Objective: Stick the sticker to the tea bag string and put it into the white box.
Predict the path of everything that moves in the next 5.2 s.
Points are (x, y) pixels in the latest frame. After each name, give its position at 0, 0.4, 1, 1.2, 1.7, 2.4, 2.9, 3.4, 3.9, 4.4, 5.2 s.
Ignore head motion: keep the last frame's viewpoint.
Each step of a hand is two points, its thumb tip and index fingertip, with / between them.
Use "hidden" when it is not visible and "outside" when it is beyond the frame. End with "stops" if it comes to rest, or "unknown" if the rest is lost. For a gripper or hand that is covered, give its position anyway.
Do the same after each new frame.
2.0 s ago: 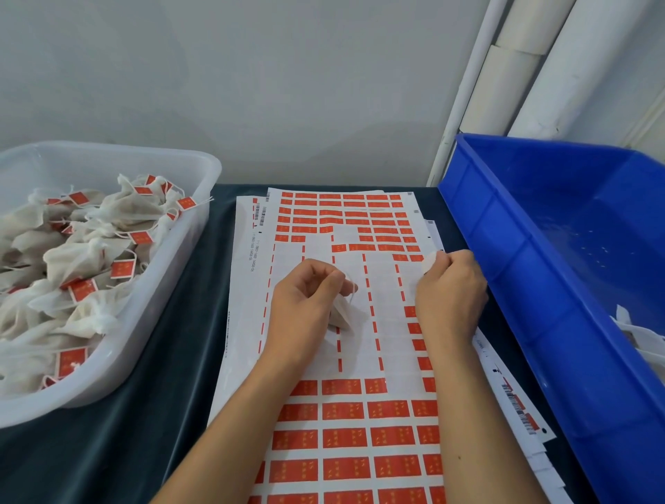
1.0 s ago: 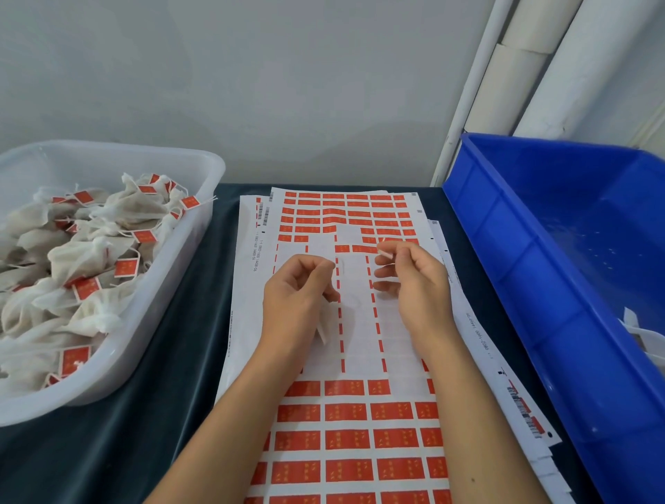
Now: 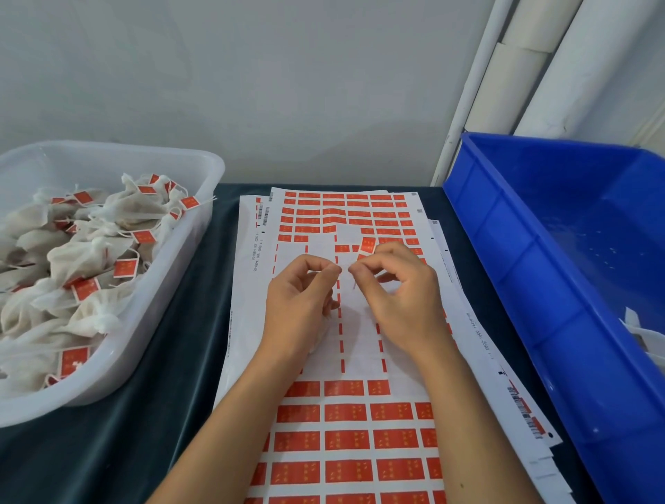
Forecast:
red sticker label: (368, 245) (386, 238) (358, 271) (355, 273) (356, 271) (354, 273) (351, 276) (348, 275) (336, 264) (335, 266) (351, 269)
left hand: (335, 264)/(339, 273) (334, 265)/(341, 273) (337, 265)/(347, 276) (337, 265)/(349, 276) (339, 264)/(354, 270) (338, 267)/(353, 275) (336, 268)/(352, 277) (338, 263)/(353, 277) (329, 258)/(342, 266) stops
right hand: (356, 263)/(356, 267) (384, 243)/(380, 240) (358, 260)/(357, 254) (354, 262)/(352, 256) (355, 261)/(352, 254) (352, 261)/(352, 253) (347, 265)/(346, 254) (350, 261)/(352, 234) (346, 277)/(333, 258) (349, 269)/(342, 267) (356, 264)/(354, 264)

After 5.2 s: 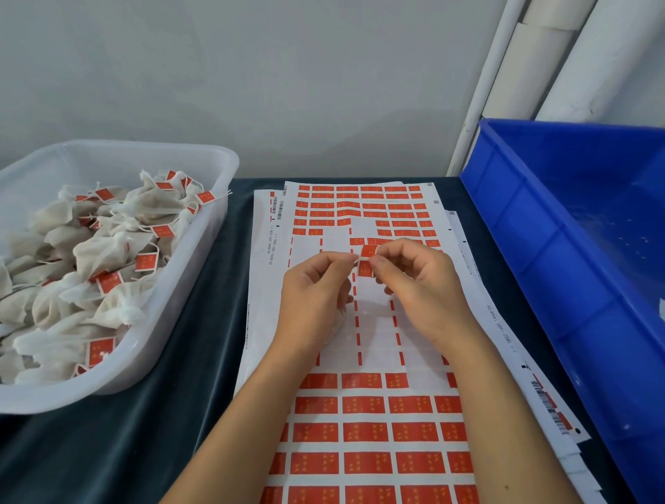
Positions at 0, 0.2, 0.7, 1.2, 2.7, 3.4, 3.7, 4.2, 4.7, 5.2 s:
red sticker label: (367, 261) (371, 264) (361, 259) (360, 260) (370, 271) (372, 272) (370, 273) (371, 274) (372, 274) (364, 271)
left hand: (347, 255)/(362, 259) (343, 257)/(349, 248) (365, 265)/(367, 256) (366, 267)/(362, 257) (361, 262)/(370, 272) (362, 264)/(370, 273) (360, 264)/(369, 273) (362, 264)/(370, 274) (363, 265)/(368, 277) (354, 261)/(358, 278)
right hand: (373, 255)/(370, 256) (373, 259)/(369, 261) (372, 262)/(366, 264) (374, 255)/(373, 258) (376, 246)/(374, 250) (377, 245)/(373, 251) (378, 245)/(373, 251) (378, 246)/(373, 251) (378, 244)/(370, 252) (370, 269)/(366, 248)

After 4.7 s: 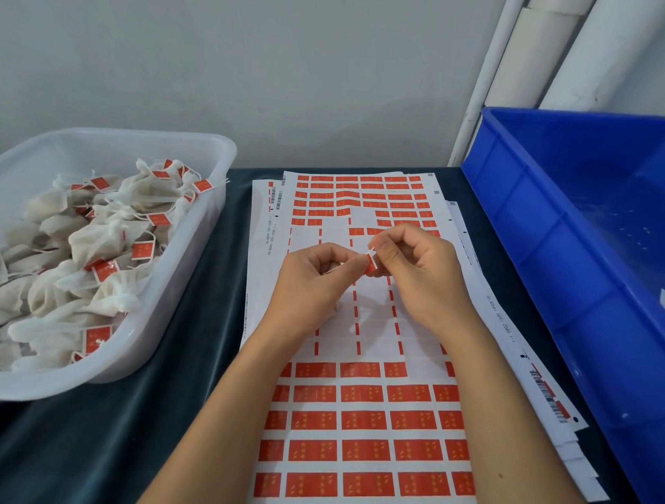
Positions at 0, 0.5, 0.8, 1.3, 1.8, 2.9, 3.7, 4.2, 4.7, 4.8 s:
left hand: (362, 254)/(367, 267) (353, 250)/(357, 267) (356, 253)/(361, 265) (355, 255)/(362, 264) (355, 252)/(360, 257) (344, 259)/(354, 263) (351, 254)/(359, 261) (353, 254)/(361, 262) (353, 263)/(359, 271) (351, 261)/(361, 269)
right hand: (377, 233)/(369, 241) (370, 259)/(365, 237) (379, 251)/(366, 238) (369, 249)/(363, 253) (365, 253)/(361, 254) (366, 251)/(358, 247) (362, 256)/(360, 259) (366, 252)/(361, 256) (363, 260)/(360, 263) (364, 259)/(361, 261)

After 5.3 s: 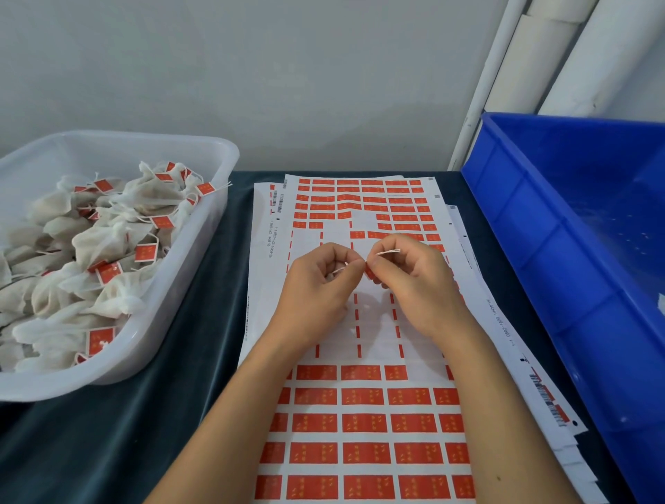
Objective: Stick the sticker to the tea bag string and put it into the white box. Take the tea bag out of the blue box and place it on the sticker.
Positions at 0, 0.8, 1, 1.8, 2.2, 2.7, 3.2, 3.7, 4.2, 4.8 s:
white cloth tea bag: hidden hidden hidden (337, 280) (324, 254) (169, 180) hidden hidden hidden hidden
red sticker label: (370, 271) (368, 265) (368, 273) (384, 255) hidden hidden hidden (150, 255) stops
left hand: (358, 259)/(366, 267) (350, 258)/(361, 267) (355, 261)/(365, 272) (347, 251)/(348, 260) (333, 242)/(335, 250) (187, 184)/(181, 185) (134, 210)/(146, 191) (332, 266)/(325, 217) (402, 298)/(392, 284) (400, 289)/(388, 277)
right hand: (369, 256)/(364, 261) (363, 262)/(362, 246) (368, 258)/(364, 260) (370, 248)/(370, 250) (331, 265)/(337, 265) (165, 209)/(170, 185) (153, 236)/(135, 197) (317, 264)/(312, 242) (405, 273)/(408, 266) (556, 233)/(555, 242)

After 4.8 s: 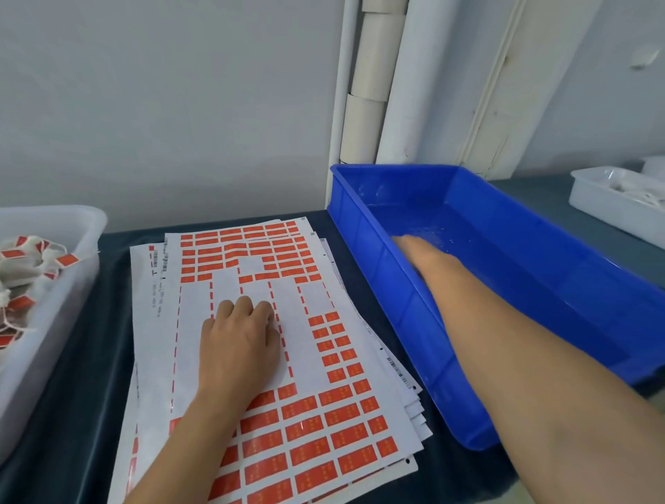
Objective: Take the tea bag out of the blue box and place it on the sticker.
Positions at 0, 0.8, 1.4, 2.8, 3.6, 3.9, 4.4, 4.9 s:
white cloth tea bag: hidden hidden (349, 194) (236, 314) (252, 314) (247, 315) (251, 317) (244, 319)
left hand: (277, 317)/(267, 310) (275, 319)/(266, 310) (266, 309)/(261, 293) (240, 293)/(239, 290) (261, 306)/(258, 324) (253, 301)/(251, 324) (249, 298)/(263, 318) (228, 299)/(260, 313)
right hand: (386, 252)/(388, 258) (389, 239)/(387, 245) (342, 178)/(337, 188) (259, 286)/(258, 287) (295, 264)/(297, 271) (290, 271)/(282, 253) (261, 294)/(262, 298) (262, 276)/(260, 281)

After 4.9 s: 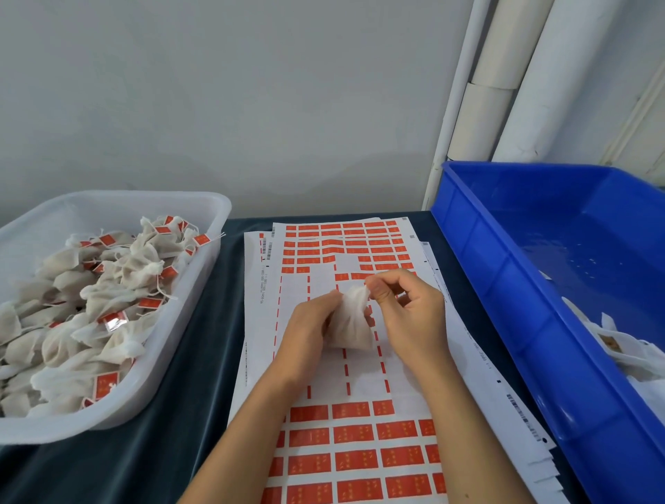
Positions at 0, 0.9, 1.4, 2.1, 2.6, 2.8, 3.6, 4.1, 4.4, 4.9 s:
white cloth tea bag: (350, 318) (332, 308) (338, 308) (343, 315) (334, 304) (332, 303) (338, 305) (331, 304) (334, 305) (334, 314)
left hand: (338, 295)/(365, 314) (334, 281)/(355, 289) (340, 288)/(350, 318) (357, 309)/(355, 319) (342, 294)/(344, 302) (339, 292)/(343, 299) (350, 292)/(359, 319) (335, 288)/(354, 303) (339, 289)/(355, 307) (341, 284)/(345, 298)
right hand: (374, 276)/(370, 280) (358, 287)/(358, 290) (349, 294)/(349, 291) (353, 294)/(351, 299) (349, 297)/(345, 303) (346, 300)/(343, 304) (352, 291)/(354, 290) (341, 303)/(342, 290) (343, 302)/(347, 295) (354, 295)/(354, 291)

